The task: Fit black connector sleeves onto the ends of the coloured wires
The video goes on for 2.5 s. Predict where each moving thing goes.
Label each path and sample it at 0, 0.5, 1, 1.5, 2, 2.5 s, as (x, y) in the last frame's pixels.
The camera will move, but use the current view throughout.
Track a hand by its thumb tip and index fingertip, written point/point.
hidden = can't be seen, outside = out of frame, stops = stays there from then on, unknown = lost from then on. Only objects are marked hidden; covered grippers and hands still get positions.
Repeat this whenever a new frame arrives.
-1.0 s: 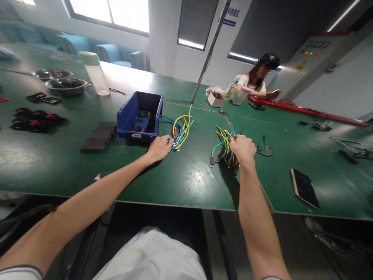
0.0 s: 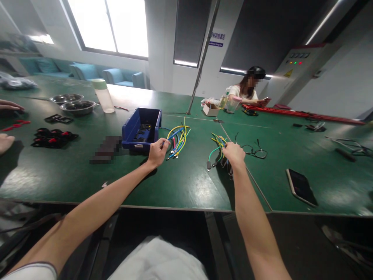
blue wire: (174, 132) (173, 132) (173, 129) (192, 132) (200, 140) (201, 140)
left hand: (168, 141)/(170, 146) (168, 146)/(171, 143) (167, 140)/(171, 139) (180, 153)/(181, 153) (182, 162)/(183, 162) (175, 149)/(178, 149)
right hand: (224, 148)/(226, 148) (222, 150)/(226, 148) (222, 145)/(228, 145) (195, 143)/(192, 145) (198, 142)/(195, 141) (197, 143)/(196, 142)

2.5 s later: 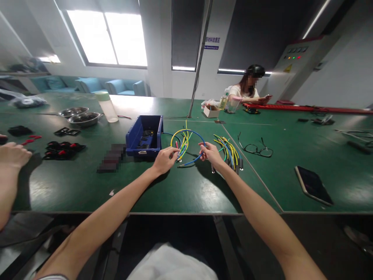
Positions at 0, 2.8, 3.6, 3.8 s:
blue wire: (203, 142) (184, 153) stops
right hand: (199, 145)/(199, 145) (181, 104)/(176, 105) unknown

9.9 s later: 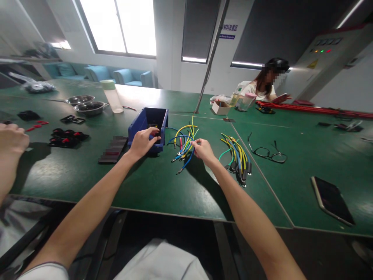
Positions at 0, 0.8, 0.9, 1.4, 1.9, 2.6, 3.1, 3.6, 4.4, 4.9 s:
blue wire: (193, 148) (200, 138) (200, 137) (205, 133) (209, 132) (210, 128) (209, 129) (206, 129) stops
black connector sleeve: (157, 137) (170, 145) (172, 147) (174, 149) (174, 153) stops
left hand: (160, 137)/(159, 132) (172, 147)/(173, 145) (174, 149)/(175, 147) (179, 154)/(179, 149) (179, 156)/(179, 153) stops
right hand: (191, 141)/(193, 145) (197, 136)/(198, 140) (198, 136)/(199, 139) (203, 134)/(203, 137) (206, 132)/(207, 135) (206, 131)/(208, 133) (206, 131)/(207, 132) (203, 131)/(204, 133) (201, 132)/(203, 133) (200, 132)/(203, 134)

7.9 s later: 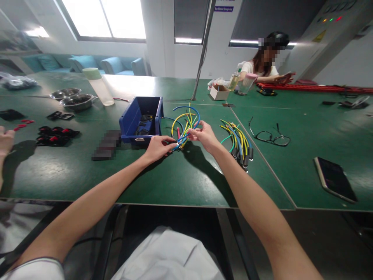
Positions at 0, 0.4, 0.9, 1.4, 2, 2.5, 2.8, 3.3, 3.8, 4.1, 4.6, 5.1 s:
blue wire: (199, 121) (197, 117) (199, 116) (199, 115) (201, 115) (202, 116) (208, 118) (232, 110) (245, 124) (251, 132) (250, 137) (244, 137)
black connector sleeve: (171, 142) (171, 142) (172, 141) (172, 141) (173, 140) (172, 142) (175, 147) (208, 138) (228, 152) (239, 159) (240, 160) (236, 160)
left hand: (179, 145)/(177, 142) (178, 145)/(177, 142) (177, 144)/(176, 140) (177, 143)/(176, 139) (177, 143)/(176, 139) (178, 143)/(176, 139) (170, 136)/(171, 132) (150, 126)/(152, 121) (148, 133)/(154, 130) (148, 131)/(154, 128) (150, 124)/(152, 122) (153, 123)/(151, 122)
right hand: (187, 130)/(195, 126) (186, 131)/(193, 126) (185, 132)/(192, 127) (185, 131)/(192, 126) (186, 131)/(193, 126) (187, 127)/(192, 126) (191, 124)/(196, 123) (219, 118)/(222, 115) unknown

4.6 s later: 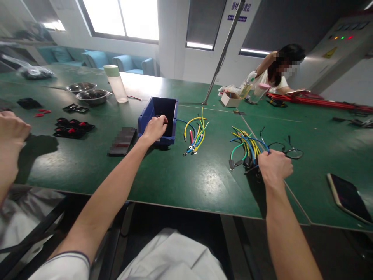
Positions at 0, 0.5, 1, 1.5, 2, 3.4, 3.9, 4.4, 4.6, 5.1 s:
black connector sleeve: hidden (165, 120) (166, 122) (166, 122) (167, 122) (193, 137) stops
green wire: hidden (199, 133) (199, 133) (199, 133) (201, 133) (206, 124) (203, 123) (201, 118) (202, 118) (202, 115)
left hand: (166, 124)/(168, 122) (169, 124)/(168, 122) (168, 125)/(170, 121) (169, 124)/(169, 121) (170, 123)/(169, 119) (197, 141)/(194, 135) (198, 141)/(195, 137) (195, 140)/(193, 136) stops
right hand: (265, 154)/(269, 155) (262, 153)/(267, 153) (229, 140)/(231, 142) (194, 137)/(202, 141) (198, 140)/(200, 137) (195, 135)/(198, 139) (197, 135)/(198, 134) (197, 134)/(197, 131) stops

